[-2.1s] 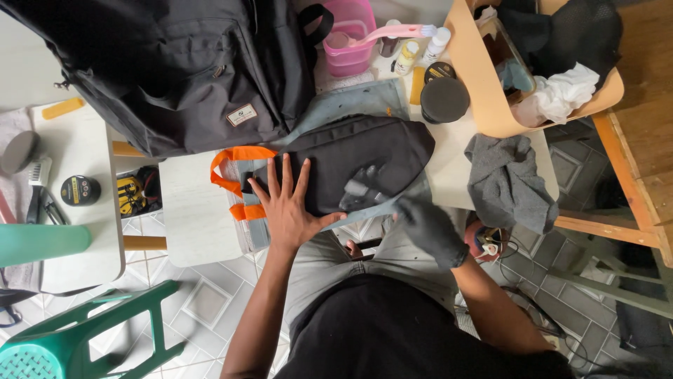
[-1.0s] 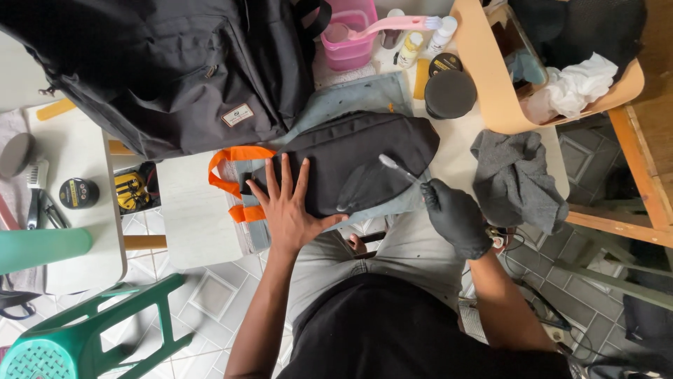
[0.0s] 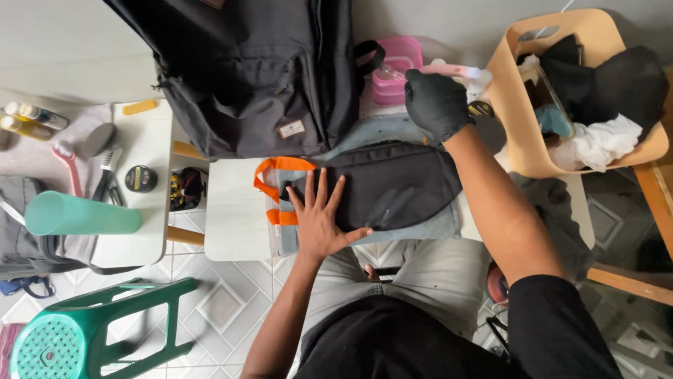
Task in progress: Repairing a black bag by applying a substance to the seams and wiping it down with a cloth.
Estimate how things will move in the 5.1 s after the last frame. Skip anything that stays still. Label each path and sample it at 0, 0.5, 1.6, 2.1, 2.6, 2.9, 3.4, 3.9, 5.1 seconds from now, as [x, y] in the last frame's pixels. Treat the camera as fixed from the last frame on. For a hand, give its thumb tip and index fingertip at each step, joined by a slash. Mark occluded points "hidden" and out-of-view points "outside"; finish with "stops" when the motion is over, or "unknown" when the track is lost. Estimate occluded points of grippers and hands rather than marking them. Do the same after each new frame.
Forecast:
clear toothbrush: [397, 74] [397, 73] [420, 88] [426, 141] [405, 199] [435, 178] [396, 198] [373, 216] [437, 194]
left hand: [373, 232]/[343, 176] [369, 225]/[343, 176] [367, 221]/[339, 176] [366, 219]/[341, 178] [366, 219]/[341, 178] [366, 220]/[341, 178] [366, 219]/[342, 178] [366, 219]/[342, 178] [363, 220]/[327, 175]
right hand: [412, 85]/[409, 75] [411, 76]/[414, 85] [433, 94]/[428, 111] [447, 156]/[444, 157] [428, 226]/[416, 197] [448, 211]/[438, 184] [417, 218]/[410, 199] [397, 228]/[389, 214] [456, 217]/[450, 215]

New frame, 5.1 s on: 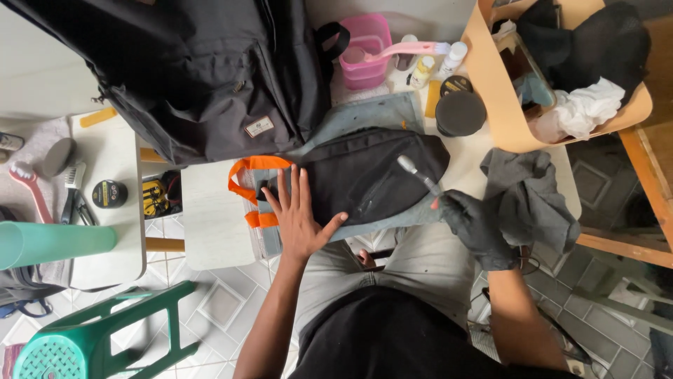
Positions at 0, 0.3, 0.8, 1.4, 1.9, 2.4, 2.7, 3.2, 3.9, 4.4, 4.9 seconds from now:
clear toothbrush: [424, 179] [424, 188] [450, 185] [426, 88] [410, 75] [395, 65] [426, 98] [435, 200] [382, 204] [410, 179] [401, 190]
small black waist bag: [357, 177] [357, 177] [357, 177] [357, 177] [357, 177] [357, 177] [360, 176] [363, 180] [356, 157] [354, 162] [354, 156]
left hand: [349, 214]/[306, 171] [353, 218]/[311, 172] [354, 218]/[321, 174] [354, 227]/[320, 188] [356, 231]/[329, 191] [345, 230]/[317, 195] [331, 187]/[310, 156] [363, 148]/[355, 131] [334, 140]/[331, 128] stops
right hand: [445, 200]/[439, 199] [452, 198]/[440, 196] [474, 206]/[465, 206] [429, 106]/[434, 109] [391, 48]/[391, 49] [411, 81]/[422, 86] [439, 118]/[435, 132] [444, 213]/[449, 220] [406, 217]/[412, 216] [427, 195]/[432, 195] [426, 201]/[430, 200]

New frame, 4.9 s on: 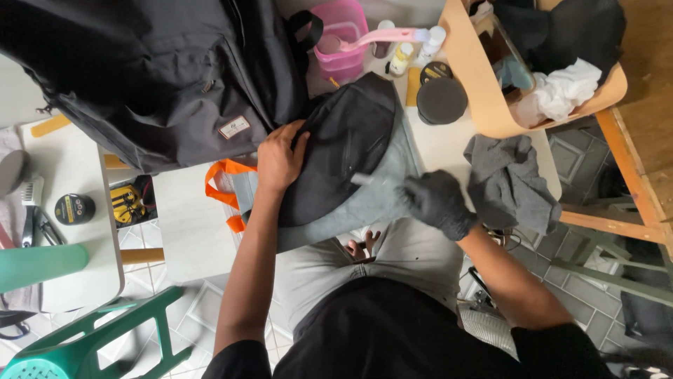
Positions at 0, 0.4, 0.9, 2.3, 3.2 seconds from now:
clear toothbrush: [383, 184] [361, 191] [385, 130] [351, 136] [341, 57]
small black waist bag: [332, 152] [333, 154] [333, 159] [331, 170] [330, 175]
left hand: [307, 138]/[305, 127] [309, 138]/[305, 124] [304, 134]/[301, 124] [300, 140]/[305, 133] [299, 154]/[311, 137]
right hand: [408, 194]/[412, 193] [385, 196]/[393, 194] [395, 150]/[402, 148] [360, 145]/[373, 152] [356, 63]/[359, 66]

